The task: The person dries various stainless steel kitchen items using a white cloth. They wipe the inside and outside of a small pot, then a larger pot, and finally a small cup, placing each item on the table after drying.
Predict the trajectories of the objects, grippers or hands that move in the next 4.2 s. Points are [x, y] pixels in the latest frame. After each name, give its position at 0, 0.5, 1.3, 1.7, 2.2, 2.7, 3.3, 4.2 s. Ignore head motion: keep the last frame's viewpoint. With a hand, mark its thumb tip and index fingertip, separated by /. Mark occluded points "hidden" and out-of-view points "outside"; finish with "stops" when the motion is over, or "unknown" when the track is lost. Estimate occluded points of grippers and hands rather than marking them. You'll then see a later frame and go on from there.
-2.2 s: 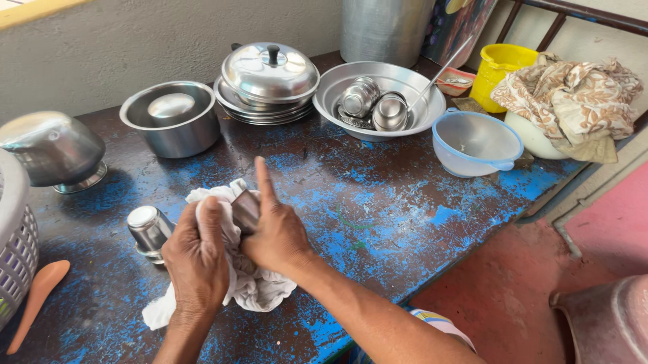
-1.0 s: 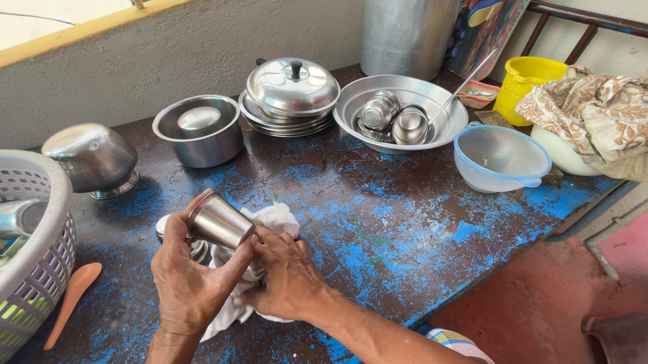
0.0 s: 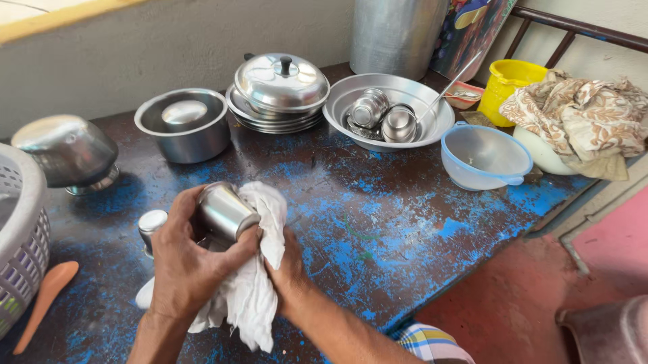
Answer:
white cloth: [248, 275] [269, 242] [218, 263] [244, 247] [257, 252] [262, 263] [252, 222] [260, 279]
small steel cup: [228, 211] [228, 214] hidden hidden hidden hidden hidden [246, 223]
left hand: [257, 233]/[222, 189] [279, 256]/[243, 207] [264, 255]/[246, 217] [267, 251]/[237, 210] [266, 252]/[250, 221] [276, 268]/[254, 223] [278, 255]/[261, 207] [267, 259]/[243, 202]
right hand: [263, 201]/[244, 199] [259, 208]/[246, 202] [249, 256]/[241, 227] [252, 226]/[240, 211] [235, 242]/[237, 212] [245, 258]/[257, 221] [242, 250]/[263, 191] [259, 259]/[252, 233]

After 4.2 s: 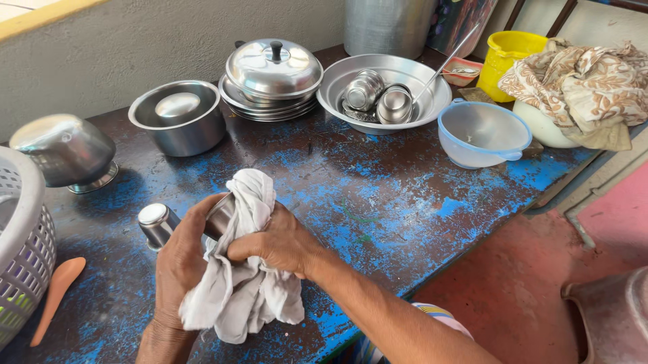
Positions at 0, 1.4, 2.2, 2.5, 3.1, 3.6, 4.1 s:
white cloth: [243, 273] [267, 273] [246, 271] [249, 273] [247, 264] [242, 256] [252, 255]
small steel cup: [223, 217] [232, 237] [249, 252] hidden hidden hidden [245, 245]
left hand: [248, 252]/[217, 196] [265, 259]/[233, 209] [269, 261]/[234, 201] [267, 265]/[240, 217] [254, 255]/[233, 201] [257, 262]/[238, 202] [266, 256]/[239, 199]
right hand: [240, 254]/[233, 227] [240, 221]/[214, 216] [236, 232]/[214, 226] [246, 252]/[255, 210] [230, 247]/[222, 236] [228, 239]/[256, 173] [236, 209]/[232, 201]

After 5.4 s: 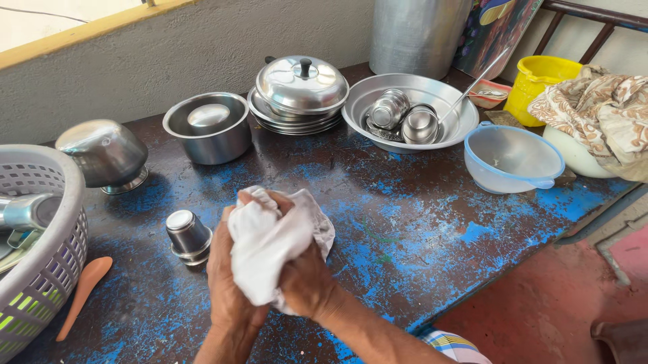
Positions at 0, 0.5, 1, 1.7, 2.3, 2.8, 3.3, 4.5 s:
white cloth: [273, 243] [259, 252] [277, 275] [292, 247] [283, 270] [301, 274] [316, 271] [321, 242]
small steel cup: hidden hidden hidden [259, 241] [245, 236] [235, 233] [280, 197] [305, 154]
left hand: [225, 222]/[242, 211] [228, 240]/[249, 233] [251, 230]/[249, 216] [227, 220]/[237, 204] [256, 238]/[259, 218] [198, 224]/[247, 211] [269, 196]/[267, 182] [316, 156]/[299, 143]
right hand: [247, 259]/[254, 211] [250, 260]/[247, 231] [269, 215]/[255, 227] [310, 194]/[295, 191] [267, 213]/[282, 190] [273, 233]/[266, 195] [278, 215]/[287, 182] [303, 186]/[314, 170]

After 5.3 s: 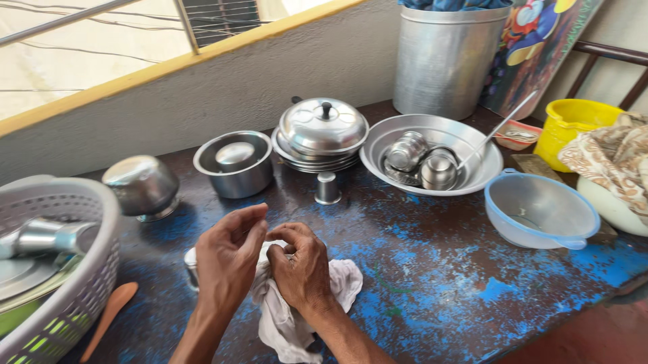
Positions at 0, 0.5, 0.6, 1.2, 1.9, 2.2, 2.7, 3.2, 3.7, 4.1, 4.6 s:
white cloth: [292, 313] [274, 297] [272, 301] [283, 279] [269, 329] [264, 329] [261, 354] [244, 342] [243, 362] [271, 352] [274, 329]
small steel cup: [192, 265] [189, 267] [188, 265] [204, 266] [227, 270] [226, 276] [225, 284] [224, 291] [255, 278] [250, 278] [241, 291]
left hand: [263, 226]/[263, 211] [210, 276]/[173, 262] [210, 275]/[181, 268] [174, 266]/[223, 254] [196, 263]/[225, 260] [204, 264]/[222, 257] [223, 266]/[216, 268] [217, 269]/[233, 273] [239, 270]/[251, 280] [243, 277]/[249, 275] [242, 276]/[239, 278]
right hand: [276, 247]/[270, 236] [228, 363]/[218, 311] [229, 362]/[218, 313] [300, 234]/[293, 224] [269, 273]/[294, 276] [274, 260]/[284, 255] [280, 298]/[289, 296] outside/[217, 318] [249, 306]/[239, 292] [251, 316]/[244, 289] [249, 335]/[238, 308]

